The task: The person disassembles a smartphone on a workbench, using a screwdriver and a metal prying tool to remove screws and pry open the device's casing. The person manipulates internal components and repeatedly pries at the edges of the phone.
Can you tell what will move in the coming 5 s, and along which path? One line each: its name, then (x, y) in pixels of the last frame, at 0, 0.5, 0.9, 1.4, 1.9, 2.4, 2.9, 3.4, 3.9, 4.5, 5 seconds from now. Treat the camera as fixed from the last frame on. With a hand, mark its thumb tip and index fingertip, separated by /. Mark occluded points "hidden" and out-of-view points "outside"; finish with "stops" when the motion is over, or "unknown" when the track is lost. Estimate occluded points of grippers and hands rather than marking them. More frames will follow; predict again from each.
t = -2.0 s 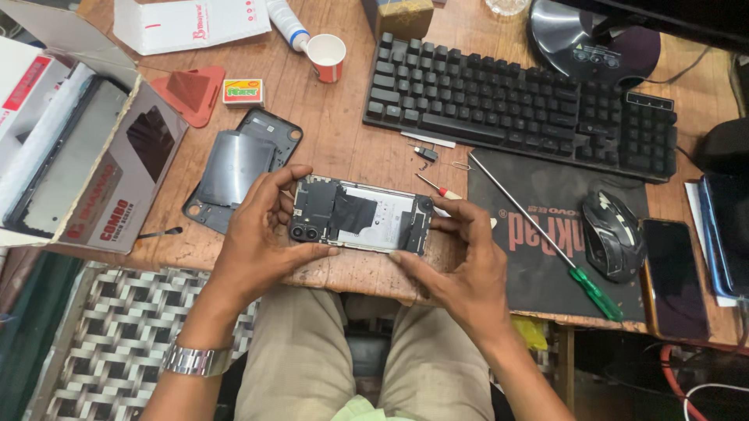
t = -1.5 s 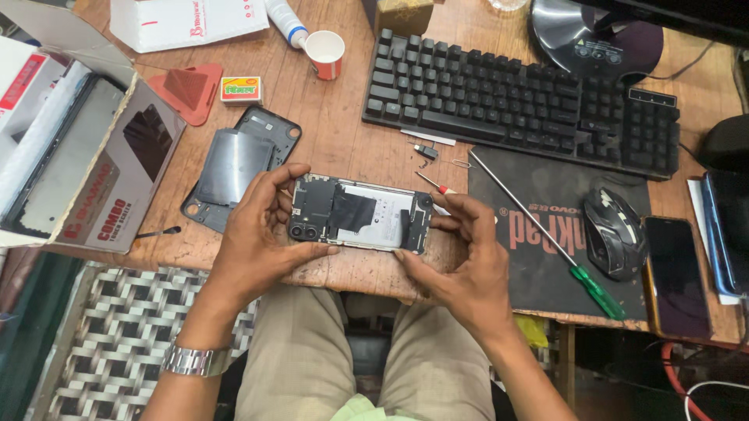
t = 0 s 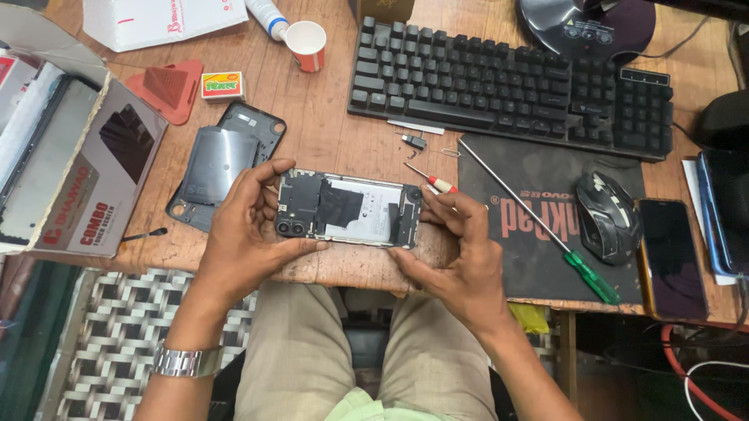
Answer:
opened smartphone with exposed internals: (348, 210) (349, 210) (348, 212) (350, 214) (350, 215) (352, 219) (355, 217) (361, 219) stops
left hand: (326, 248)/(293, 162) (324, 249)/(295, 162) (321, 253)/(300, 165) (322, 248)/(298, 164) (323, 251)/(303, 166) (324, 256)/(302, 169) (326, 258)/(304, 175) (328, 260)/(306, 178) stops
right hand: (396, 253)/(443, 196) (397, 252)/(448, 196) (395, 258)/(447, 201) (395, 262)/(443, 204) (430, 215)/(426, 197) (435, 212)/(431, 200) (436, 210)/(436, 196) (436, 209)/(441, 192) (447, 202)/(444, 191) (445, 211)/(436, 192) (447, 208)/(438, 194)

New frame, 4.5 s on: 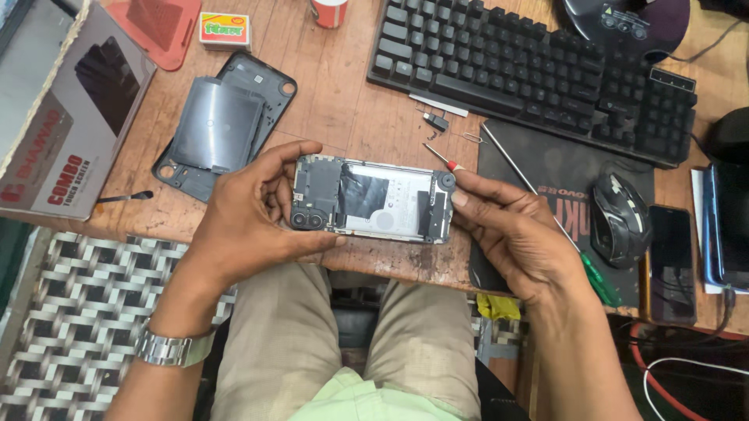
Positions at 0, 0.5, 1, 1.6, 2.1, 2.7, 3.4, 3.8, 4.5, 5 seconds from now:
left hand: (332, 240)/(317, 149) (332, 241)/(319, 149) (329, 240)/(318, 147) (335, 245)/(327, 142) (335, 242)/(325, 142) (337, 243)/(323, 143) (332, 245)/(322, 144) (332, 247)/(323, 147) (331, 239)/(313, 164) (337, 226)/(307, 186)
right hand: (465, 199)/(456, 177) (467, 196)/(457, 179) (470, 195)/(460, 181) (469, 201)/(464, 183) (470, 202)/(463, 184) (471, 199)/(464, 184) (465, 203)/(462, 187) (465, 205)/(461, 189) (469, 200)/(460, 188) (467, 211)/(459, 197)

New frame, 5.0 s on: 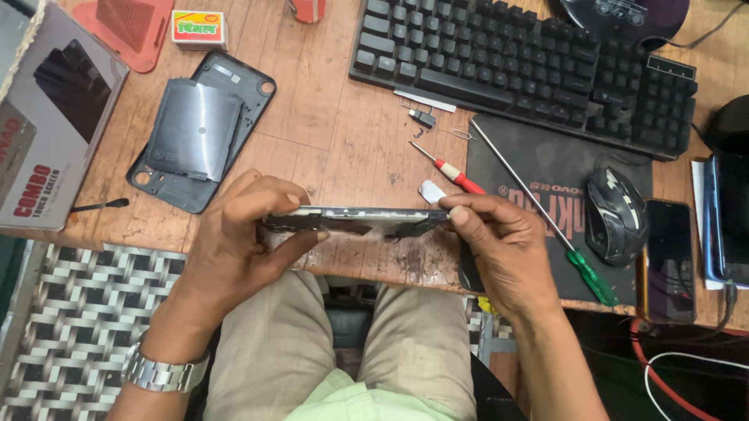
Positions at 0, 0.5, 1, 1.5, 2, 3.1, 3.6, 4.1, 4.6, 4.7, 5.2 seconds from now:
opened smartphone with exposed internals: (357, 219) (358, 222) (359, 219) (355, 216) (352, 214) (348, 209) (342, 207) (339, 206) (337, 200) (338, 199) (339, 191)
flat metal prying tool: (434, 194) (434, 194) (434, 194) (434, 194) (434, 194) (434, 194) (434, 194) (473, 213) (461, 222) (458, 222) (416, 251)
left hand: (322, 234)/(285, 197) (323, 231)/(289, 199) (321, 232)/(294, 191) (321, 235)/(295, 178) (319, 242)/(316, 168) (283, 200)/(337, 130) (304, 227)/(342, 177) (368, 279)/(366, 251) (364, 272)/(362, 238) (365, 272)/(365, 236) (364, 266)/(368, 236)
right hand: (458, 215)/(450, 200) (454, 220)/(445, 205) (453, 216)/(443, 204) (449, 219)/(444, 198) (434, 227)/(437, 195) (405, 258)/(412, 231) (426, 261)/(439, 240) (486, 246)/(509, 235) (470, 246)/(486, 236) (463, 249)/(482, 234) (429, 280)/(446, 264)

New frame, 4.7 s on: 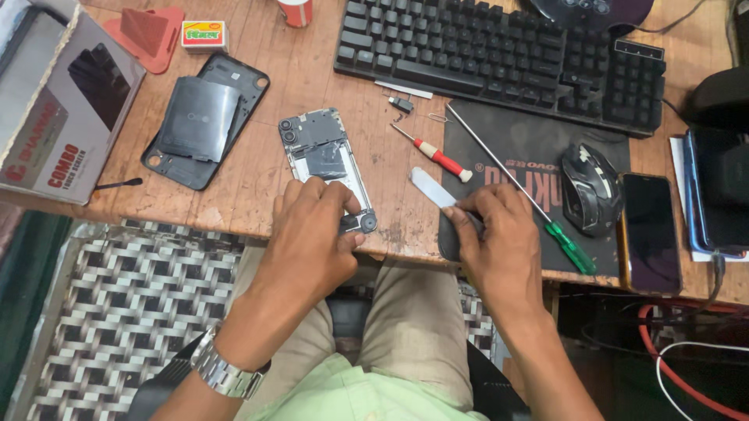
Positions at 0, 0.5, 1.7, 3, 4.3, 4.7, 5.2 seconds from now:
opened smartphone with exposed internals: (326, 174) (328, 169) (341, 158) (357, 171) stops
flat metal prying tool: (446, 200) (407, 227) (396, 225) (401, 236) (398, 229) (396, 231) (406, 254)
left hand: (354, 240)/(352, 206) (355, 237)/(356, 207) (349, 241)/(348, 210) (356, 241)/(368, 217) (364, 241)/(368, 216) (371, 245)/(369, 218) (361, 239)/(368, 214)
right hand: (444, 216)/(461, 202) (412, 244)/(427, 228) (404, 228)/(392, 210) (396, 225)/(403, 255) (397, 233)/(391, 255) (396, 234)/(388, 254) (397, 232)/(394, 258)

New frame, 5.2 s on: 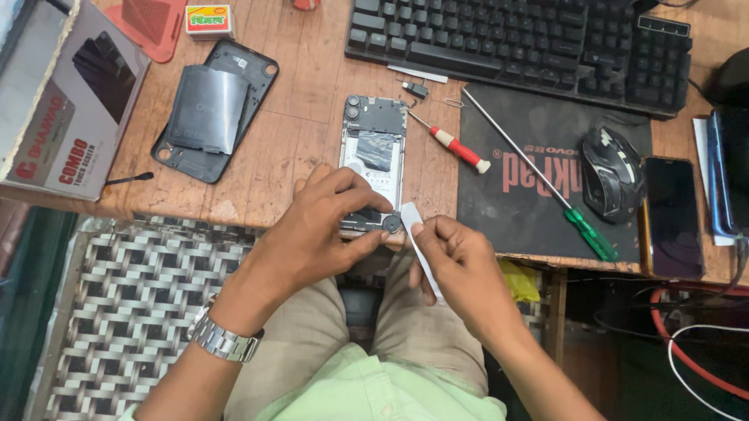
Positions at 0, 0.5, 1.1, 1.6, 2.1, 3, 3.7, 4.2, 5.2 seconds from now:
opened smartphone with exposed internals: (372, 165) (372, 165) (371, 162) (373, 160) (372, 162) (359, 155) (357, 161) (354, 164) (345, 165)
flat metal prying tool: (421, 248) (418, 238) (419, 245) (425, 247) (425, 254) (461, 213) (497, 194) (477, 202) (477, 202)
left hand: (377, 236)/(383, 210) (379, 236)/(382, 211) (377, 237)/(379, 207) (379, 237)/(383, 208) (378, 238)/(382, 208) (377, 226)/(381, 199) (347, 235)/(354, 203) (356, 240)/(354, 188) (343, 237)/(338, 185)
right hand: (413, 227)/(410, 254) (417, 228)/(413, 249) (416, 231)/(412, 255) (417, 227)/(413, 257) (419, 228)/(411, 253) (468, 207)/(467, 213) (493, 194)/(511, 162) (463, 217)/(483, 183) (463, 218)/(497, 166)

